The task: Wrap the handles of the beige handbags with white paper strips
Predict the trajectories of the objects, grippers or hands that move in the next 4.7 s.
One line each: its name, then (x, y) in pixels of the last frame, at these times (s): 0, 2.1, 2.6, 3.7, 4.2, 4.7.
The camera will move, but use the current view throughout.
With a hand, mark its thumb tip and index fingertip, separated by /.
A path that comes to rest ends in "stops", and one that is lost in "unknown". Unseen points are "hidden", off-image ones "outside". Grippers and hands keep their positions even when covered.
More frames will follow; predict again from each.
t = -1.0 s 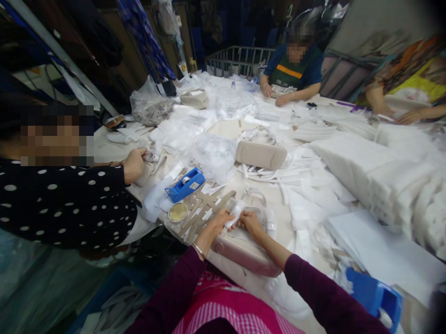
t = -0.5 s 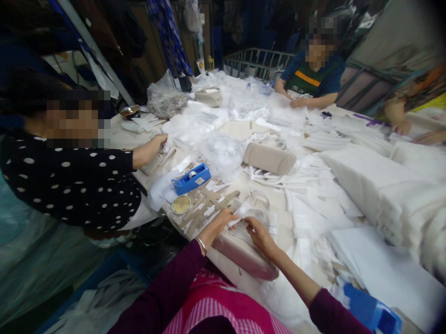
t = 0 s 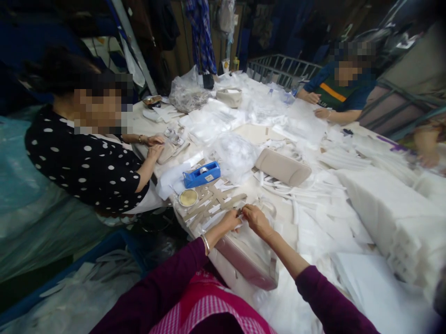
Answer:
white paper strip: (240, 213) (237, 220) (245, 217) (254, 218) (252, 216) (250, 218)
piece of clear tape: hidden hidden hidden outside outside (249, 223)
right hand: (246, 215)/(244, 219) (253, 223)/(240, 216) (288, 234)/(285, 228) outside outside (253, 225)/(253, 229)

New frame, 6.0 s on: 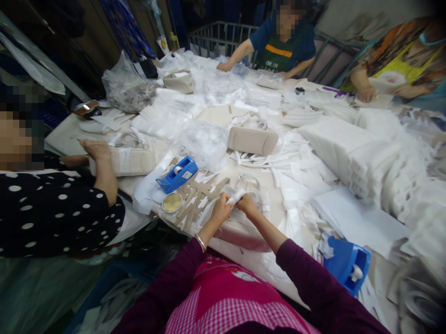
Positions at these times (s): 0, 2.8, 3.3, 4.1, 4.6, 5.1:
beige handbag: (242, 228) (270, 216) (252, 214) (249, 223) (252, 223) (254, 222)
white paper strip: (235, 198) (258, 187) hidden hidden hidden hidden
left hand: (232, 204)/(231, 201) (274, 201)/(268, 190) (237, 226)/(234, 226) (231, 209)/(226, 201) (233, 206)/(226, 193) (237, 195)/(233, 186)
right hand: (236, 206)/(237, 202) (271, 207)/(268, 202) (243, 209)/(238, 199) (273, 219)/(263, 223) (289, 222)/(282, 217) (284, 206)/(286, 202)

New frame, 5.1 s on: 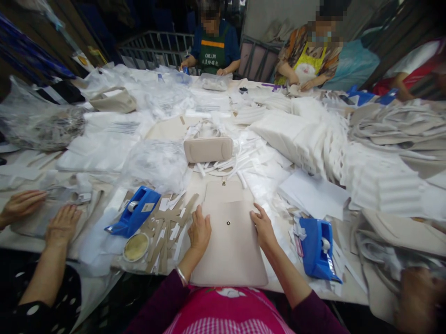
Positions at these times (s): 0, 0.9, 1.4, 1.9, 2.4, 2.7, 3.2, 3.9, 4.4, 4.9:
left hand: (206, 216)/(199, 206) (229, 225)/(232, 211) (227, 223)/(229, 211) stops
right hand: (252, 212)/(254, 205) (241, 210)/(244, 199) (232, 217)/(233, 206) unknown

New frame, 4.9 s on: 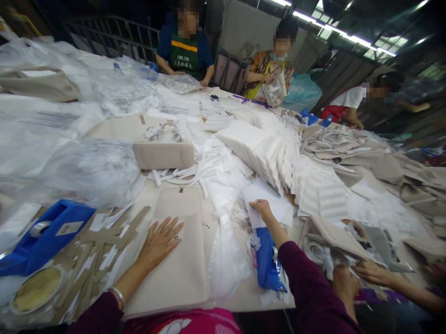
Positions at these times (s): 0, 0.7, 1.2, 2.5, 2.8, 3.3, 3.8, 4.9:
white tissue paper sheet: (267, 204) (263, 204) (261, 203) (219, 220) (187, 232) (173, 231) stops
left hand: (179, 240)/(184, 225) (179, 240)/(183, 225) (179, 239)/(184, 224) (178, 243)/(182, 228) (175, 244)/(179, 232) (148, 228)/(152, 217) (149, 237)/(149, 220) (170, 224)/(169, 221)
right hand: (251, 203)/(256, 207) (240, 202)/(247, 205) (235, 203)/(239, 205) (201, 218)/(203, 220) (163, 228)/(166, 230) (162, 226)/(160, 231) (174, 233)/(167, 225) (180, 227)/(177, 220)

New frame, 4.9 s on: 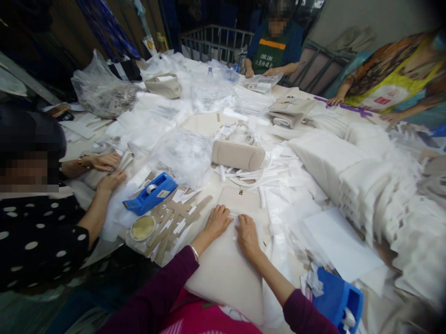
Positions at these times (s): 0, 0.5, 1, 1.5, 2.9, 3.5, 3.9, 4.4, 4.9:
white tissue paper sheet: (233, 228) (234, 227) (234, 228) (235, 228) (239, 234) (234, 236) (235, 234) (237, 235) (238, 237)
left hand: (231, 219)/(230, 216) (234, 223)/(228, 216) (235, 223)/(228, 216) (229, 217)/(227, 212) (238, 238)/(238, 219) stops
right hand: (238, 226)/(237, 218) (237, 226)/(243, 221) (237, 225)/(244, 222) (238, 225)/(241, 220) (252, 198)/(248, 195) (240, 216)/(236, 217) (236, 222)/(236, 220) (243, 190)/(243, 191) (236, 207)/(238, 206)

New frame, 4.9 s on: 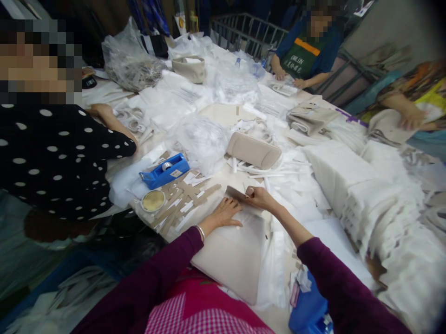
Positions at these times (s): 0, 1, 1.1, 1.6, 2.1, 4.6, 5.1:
beige handbag: (233, 246) (226, 257) (229, 255) (227, 263) (225, 261) hidden (226, 245)
white tissue paper sheet: (242, 225) (235, 236) (237, 237) hidden hidden hidden hidden
left hand: (242, 227)/(242, 211) (231, 237)/(230, 213) (231, 237)/(230, 211) (228, 235)/(225, 205) (222, 236)/(224, 204) unknown
right hand: (246, 198)/(247, 198) (239, 233)/(246, 237) (240, 234)/(249, 236) (239, 236)/(246, 238) (235, 237)/(241, 240) unknown

